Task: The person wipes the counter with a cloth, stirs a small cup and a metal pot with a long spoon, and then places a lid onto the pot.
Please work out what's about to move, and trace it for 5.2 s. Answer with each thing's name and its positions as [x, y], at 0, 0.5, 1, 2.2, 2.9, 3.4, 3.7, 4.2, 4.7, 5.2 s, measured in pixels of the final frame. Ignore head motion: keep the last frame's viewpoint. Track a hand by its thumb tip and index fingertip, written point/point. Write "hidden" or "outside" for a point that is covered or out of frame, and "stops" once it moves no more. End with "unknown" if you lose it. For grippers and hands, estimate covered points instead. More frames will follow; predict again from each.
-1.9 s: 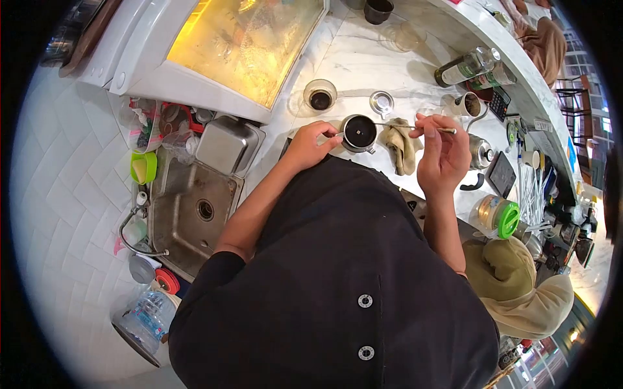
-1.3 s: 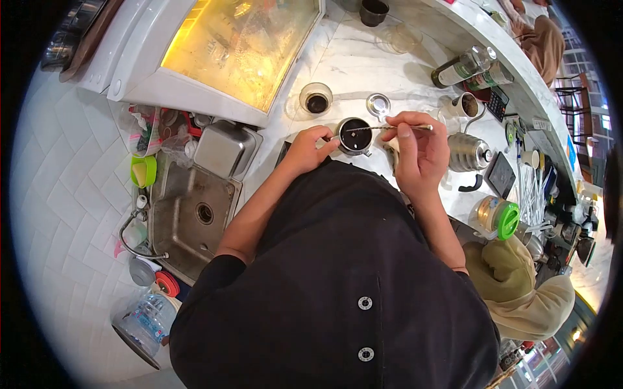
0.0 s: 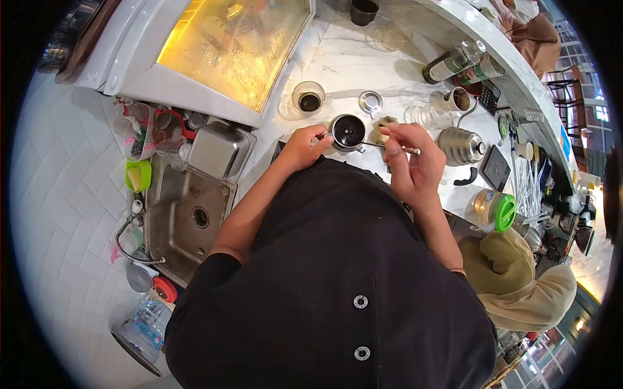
long metal bar spoon: [382, 146] [391, 119] [376, 146] [389, 127] [388, 128] [378, 117] [386, 129] [376, 115] [377, 139] [379, 113]
right hand: [386, 142]/[389, 127] [410, 121]/[411, 107] [379, 143]/[386, 129] [404, 123]/[409, 112] [403, 122]/[404, 117] [393, 114]/[393, 105] [402, 126]/[405, 117] [393, 114]/[394, 106] [381, 139]/[391, 133] [401, 109]/[403, 100]

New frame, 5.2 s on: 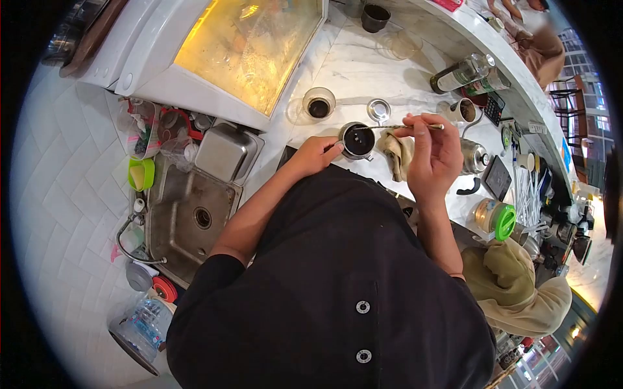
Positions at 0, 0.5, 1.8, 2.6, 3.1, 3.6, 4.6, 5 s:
long metal bar spoon: [395, 126] [388, 160] [409, 131] [411, 136] [413, 169] [411, 130] [410, 129] [410, 166]
left hand: [342, 148]/[332, 152] [345, 149]/[339, 155] [349, 151]/[342, 160] stops
right hand: [416, 124]/[419, 115] [385, 159]/[394, 143] [417, 132]/[416, 124] [419, 136]/[414, 130] [408, 170]/[410, 162] [429, 121]/[420, 114] [425, 123]/[420, 111] [407, 162]/[408, 152]

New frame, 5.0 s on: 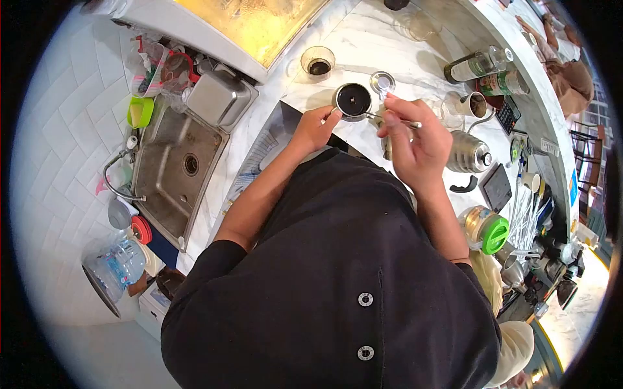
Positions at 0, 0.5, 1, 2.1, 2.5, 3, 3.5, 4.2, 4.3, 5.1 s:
long metal bar spoon: [386, 120] [399, 85] [383, 118] [386, 100] [401, 109] [383, 97] [395, 114] [406, 112] [398, 126] [398, 122]
right hand: [384, 116]/[384, 102] [419, 80]/[418, 76] [382, 113]/[388, 102] [381, 97]/[385, 85] [399, 111]/[406, 106] [378, 97]/[379, 89] [396, 113]/[403, 103] [406, 112]/[414, 103] [391, 121]/[400, 112] [403, 115]/[408, 101]

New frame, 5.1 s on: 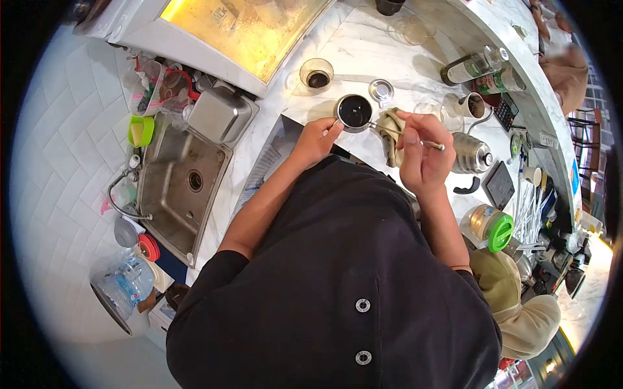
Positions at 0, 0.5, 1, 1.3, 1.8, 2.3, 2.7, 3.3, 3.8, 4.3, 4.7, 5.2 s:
long metal bar spoon: [401, 135] [390, 98] [375, 118] [388, 101] [365, 108] [384, 112] [375, 93] [375, 115] [395, 100] [365, 105] [389, 95] [389, 113]
left hand: [341, 125]/[336, 134] [338, 122]/[330, 126] [336, 118]/[332, 117] stops
right hand: [406, 128]/[411, 115] [410, 102]/[415, 86] [382, 112]/[384, 97] [409, 104]/[414, 91] [374, 108]/[383, 94] [390, 113]/[399, 103] [390, 95]/[392, 83] [374, 112]/[384, 95] [412, 103]/[421, 92] [366, 105]/[374, 94] [405, 95]/[408, 93] [388, 112]/[395, 103]

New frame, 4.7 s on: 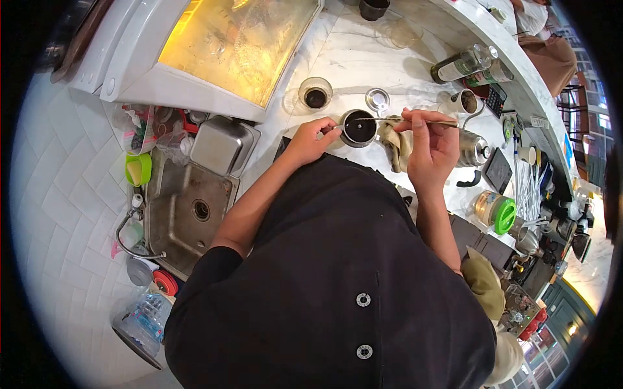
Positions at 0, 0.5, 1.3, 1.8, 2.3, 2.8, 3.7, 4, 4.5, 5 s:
long metal bar spoon: [401, 120] [405, 138] [410, 135] [393, 117] [396, 142] [413, 127] [358, 80] [349, 86] [351, 93] [351, 92]
left hand: [338, 133]/[336, 131] [339, 134]/[336, 133] [339, 133]/[336, 132] [339, 133]/[335, 132] [339, 133]/[337, 132] [337, 133]/[336, 128] [313, 129]/[313, 127] [311, 131]/[312, 127] [312, 138]/[313, 136] [319, 145]/[318, 143]
right hand: [417, 119]/[418, 116] [403, 137]/[410, 129] [415, 135]/[415, 129] [396, 118]/[395, 110] [398, 138]/[400, 129] [438, 131]/[442, 119] [391, 69]/[381, 62] [370, 75]/[361, 68] [366, 84]/[366, 73] [390, 105]/[395, 88]

